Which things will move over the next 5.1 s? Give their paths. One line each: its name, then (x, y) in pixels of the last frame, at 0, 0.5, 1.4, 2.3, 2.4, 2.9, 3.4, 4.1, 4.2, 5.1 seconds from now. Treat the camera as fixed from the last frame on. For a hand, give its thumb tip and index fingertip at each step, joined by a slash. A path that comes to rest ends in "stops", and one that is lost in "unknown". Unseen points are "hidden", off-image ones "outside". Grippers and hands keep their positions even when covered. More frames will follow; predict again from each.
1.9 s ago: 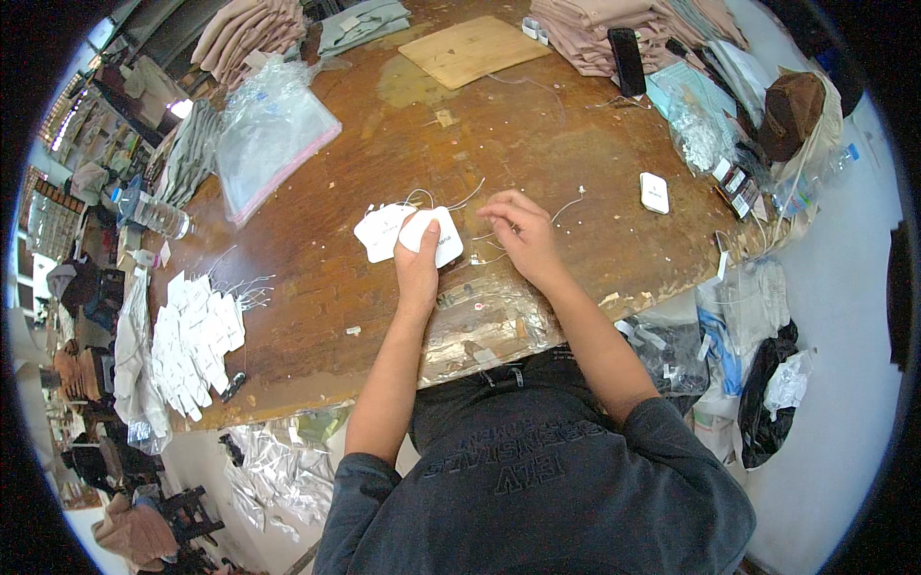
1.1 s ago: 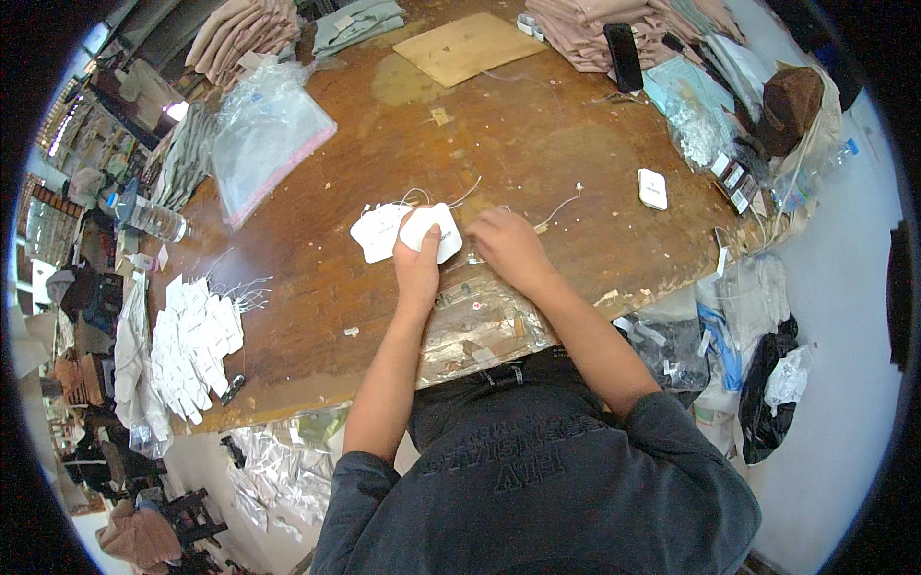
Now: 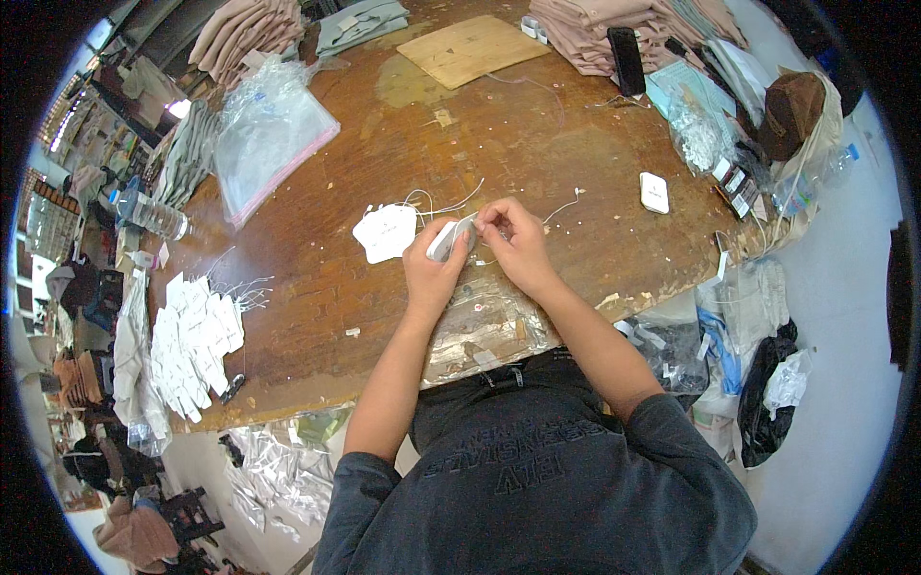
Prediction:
stack of white hang tags: (446, 239) (469, 246) (349, 232) (402, 229) (407, 227) (429, 245) (426, 235) (396, 218) (397, 220) (398, 228)
white hang tag: hidden (463, 213) (379, 217) hidden hidden hidden hidden hidden hidden hidden
left hand: (464, 235)/(456, 225) (471, 243)/(474, 228) (370, 215)/(355, 207) (412, 216)/(406, 210) (415, 216)/(409, 209) (436, 237)/(432, 223) (430, 234)/(425, 218) (401, 207)/(409, 203) (398, 210)/(404, 202) (413, 218)/(408, 211)
right hand: (480, 225)/(486, 220) (484, 218)/(488, 205) (509, 197)/(509, 192) (499, 209)/(506, 192) (491, 220)/(495, 201) (471, 263)/(467, 241) (468, 251)/(463, 236) (428, 197)/(426, 191) (429, 203)/(427, 194) (430, 213)/(433, 216)

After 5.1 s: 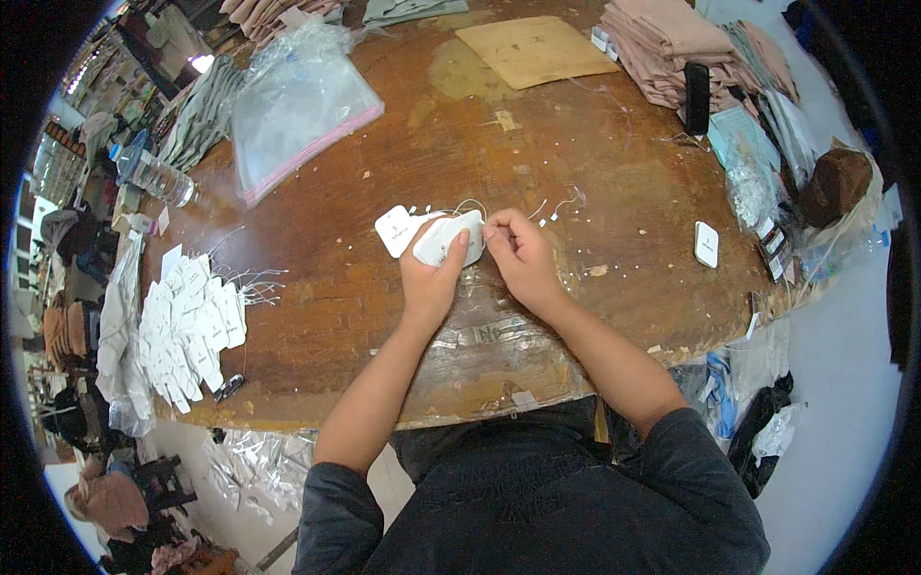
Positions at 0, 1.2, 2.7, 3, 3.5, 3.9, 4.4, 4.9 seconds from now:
stack of white hang tags: (446, 240) (467, 253) (404, 227) (437, 237) (436, 238) (482, 266) (473, 257) (453, 239)
white hang tag: (468, 233) (474, 217) hidden (396, 203) (416, 197) stops
left hand: (466, 233)/(459, 223) (470, 249)/(477, 228) (413, 222)/(403, 200) (446, 243)/(447, 215) (432, 250)/(435, 229) (479, 269)/(487, 250) (474, 263)/(479, 241) (464, 241)/(469, 224)
right hand: (485, 230)/(487, 233) (489, 224)/(481, 224) (539, 210)/(540, 203) (542, 221)/(536, 212) (552, 194)/(553, 187) (561, 211)/(565, 207) (567, 190)/(572, 187) (600, 168)/(595, 154)

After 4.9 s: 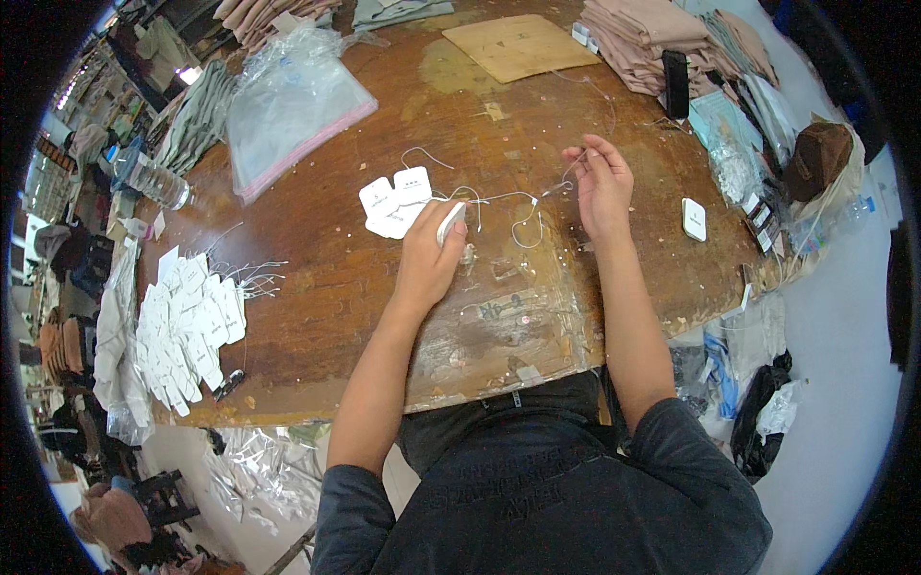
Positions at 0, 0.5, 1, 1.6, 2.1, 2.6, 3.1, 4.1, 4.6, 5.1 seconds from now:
stack of white hang tags: (450, 221) (438, 219) (447, 224) (452, 232) (472, 259) (398, 207) (520, 267) (436, 228) (446, 228) (446, 227)
white hang tag: hidden hidden (469, 219) (471, 216) (483, 218) (439, 222) (439, 222) hidden hidden hidden
white tag string: (570, 172) (489, 201) (484, 209) (496, 205) (505, 202) (478, 200) (478, 200) hidden hidden hidden
white tag string: (525, 234) (525, 234) (525, 234) (525, 234) (525, 234) (525, 234) (524, 224) (477, 218) (483, 222) (472, 205)
left hand: (461, 222)/(464, 206) (450, 211)/(450, 205) (468, 219)/(460, 207) (471, 227)/(465, 214) (476, 246)/(481, 229) (416, 209)/(402, 195) (505, 264)/(516, 250) (463, 225)/(456, 212) (469, 223)/(464, 211) (465, 220)/(463, 210)
right hand: (587, 150)/(581, 138) (499, 196)/(495, 186) (485, 210)/(486, 209) (484, 214)/(483, 209) (510, 184)/(514, 205) (541, 160)/(543, 171) (520, 170)/(525, 178) (484, 218)/(478, 208) (522, 185)/(516, 199) (479, 207)/(473, 202)

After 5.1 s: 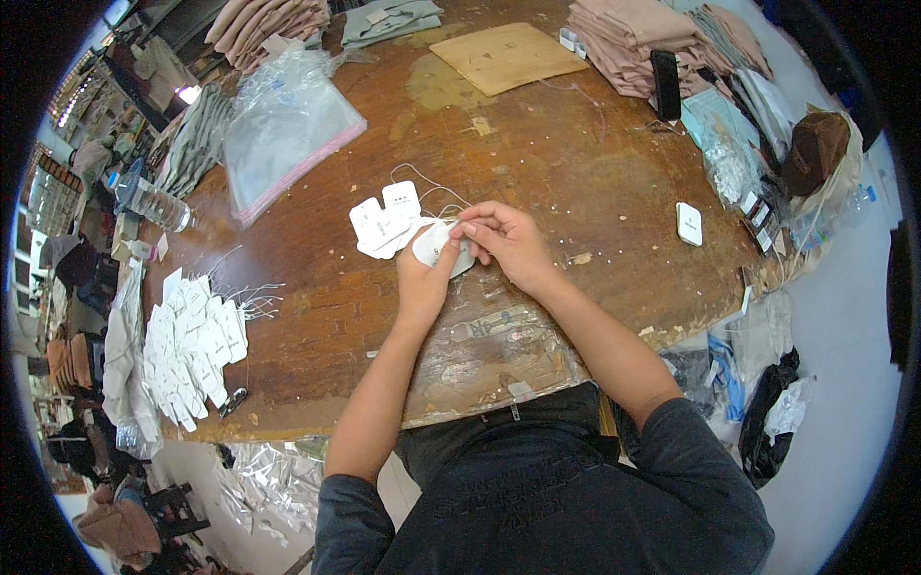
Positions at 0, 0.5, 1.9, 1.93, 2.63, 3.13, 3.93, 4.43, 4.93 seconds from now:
stack of white hang tags: (436, 246) (439, 244) (452, 256) (453, 256) (425, 246) (367, 232) (429, 240) (447, 247) (450, 247)
white hang tag: hidden (459, 242) (464, 231) (462, 227) (451, 237) (433, 238) stops
white tag string: (458, 224) (468, 218) hidden hidden (496, 204) (487, 213) hidden hidden hidden
left hand: (454, 238)/(453, 228) (455, 238)/(449, 230) (460, 255)/(459, 235) (459, 256)/(460, 235) (443, 244)/(436, 226) (386, 222)/(374, 208) (440, 235)/(441, 229) (454, 247)/(455, 236) (460, 243)/(459, 234)
right hand: (466, 225)/(461, 220) (470, 220)/(469, 225) (472, 231)/(471, 234) (472, 230)/(470, 234) (520, 178)/(519, 199) (515, 183)/(514, 182) (457, 249)/(453, 229) (569, 183)/(573, 170) (720, 199)/(719, 199)

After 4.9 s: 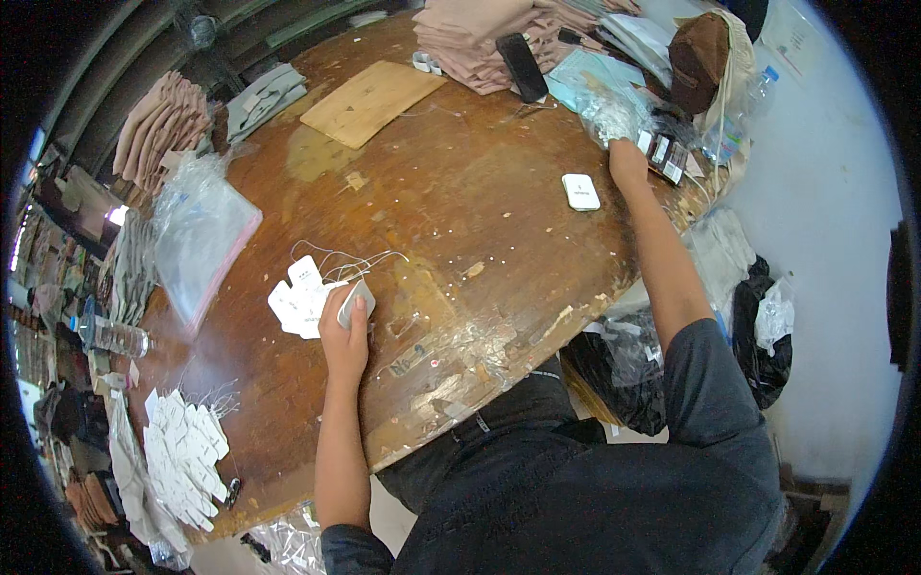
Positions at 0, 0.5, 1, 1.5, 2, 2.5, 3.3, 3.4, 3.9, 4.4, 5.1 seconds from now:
stack of white hang tags: (354, 303) (356, 305) (356, 299) (316, 308) (321, 308) (326, 312) (340, 306) (341, 307) (355, 312) (367, 324) (317, 305)
clear bag of white tag strings: (610, 119) (465, 149) (377, 207) stops
white hang tag: hidden hidden hidden hidden hidden hidden (357, 291) (357, 292) (353, 281) (364, 288) (337, 303)
white tag string: hidden hidden (394, 269) (351, 299) (346, 291) (365, 272) (361, 271) (360, 272) (369, 270) (376, 268) (370, 273)
left hand: (360, 298)/(359, 289) (362, 301)/(360, 292) (359, 294)/(359, 283) (323, 295)/(322, 287) (341, 290)/(337, 285) (321, 293)/(330, 286) (357, 297)/(344, 289) (358, 298)/(345, 290) (365, 300)/(355, 293) (362, 313)/(360, 299) (320, 294)/(314, 288)
right hand: (616, 151)/(616, 151) (464, 195)/(463, 195) (396, 252)/(398, 243) (348, 290)/(339, 289) (350, 297)/(334, 286) (381, 243)/(375, 233) (362, 280)/(365, 278) (363, 281)/(365, 279) (364, 284)/(366, 284) (371, 259)/(387, 275) (512, 124)/(511, 122)

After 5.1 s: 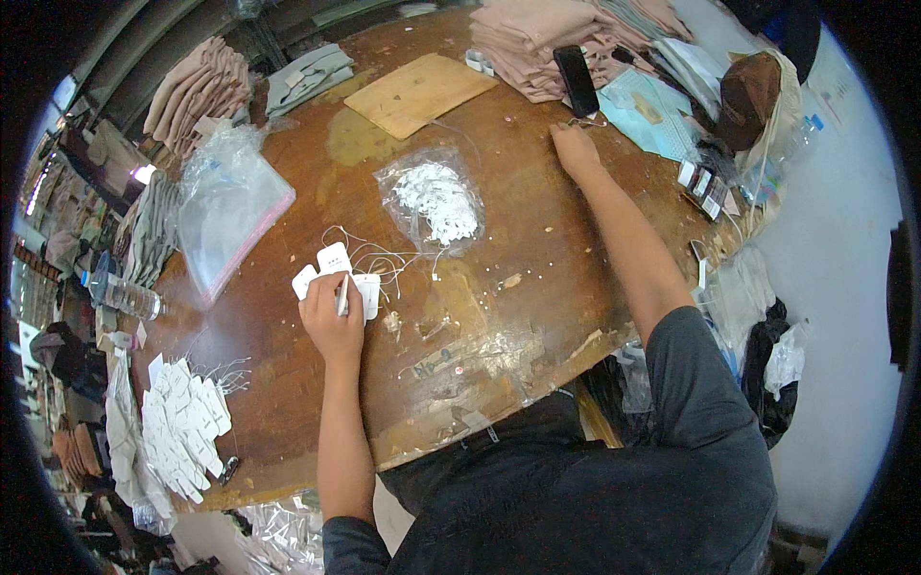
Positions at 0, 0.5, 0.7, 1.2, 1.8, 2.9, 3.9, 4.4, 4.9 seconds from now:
stack of white hang tags: (344, 295) (331, 286) (346, 287) (351, 288) (348, 295) (367, 293) (313, 295) (352, 298) (349, 296)
white hang tag: hidden hidden hidden (368, 277) (364, 281) (364, 269) (366, 295) hidden hidden
white tag string: (564, 126) (509, 146) (400, 236) (380, 258) (374, 263) (385, 262) (404, 266) hidden hidden
white tag string: hidden hidden hidden hidden hidden hidden (444, 262) (367, 278) (368, 278)
left hand: (349, 283)/(343, 277) (332, 281)/(333, 266) (350, 281)/(351, 279) (360, 279)/(350, 271) (363, 285)/(351, 277) (375, 301)/(365, 275) (325, 285)/(306, 277) (369, 288)/(365, 281) (372, 286)/(364, 279)
right hand: (560, 136)/(558, 134) (514, 158)/(509, 152) (399, 252)/(397, 242) (372, 267)/(375, 267) (370, 273)/(372, 270) (375, 268)/(367, 271) (439, 222)/(452, 223) (370, 274)/(372, 274) (370, 271)/(367, 255)

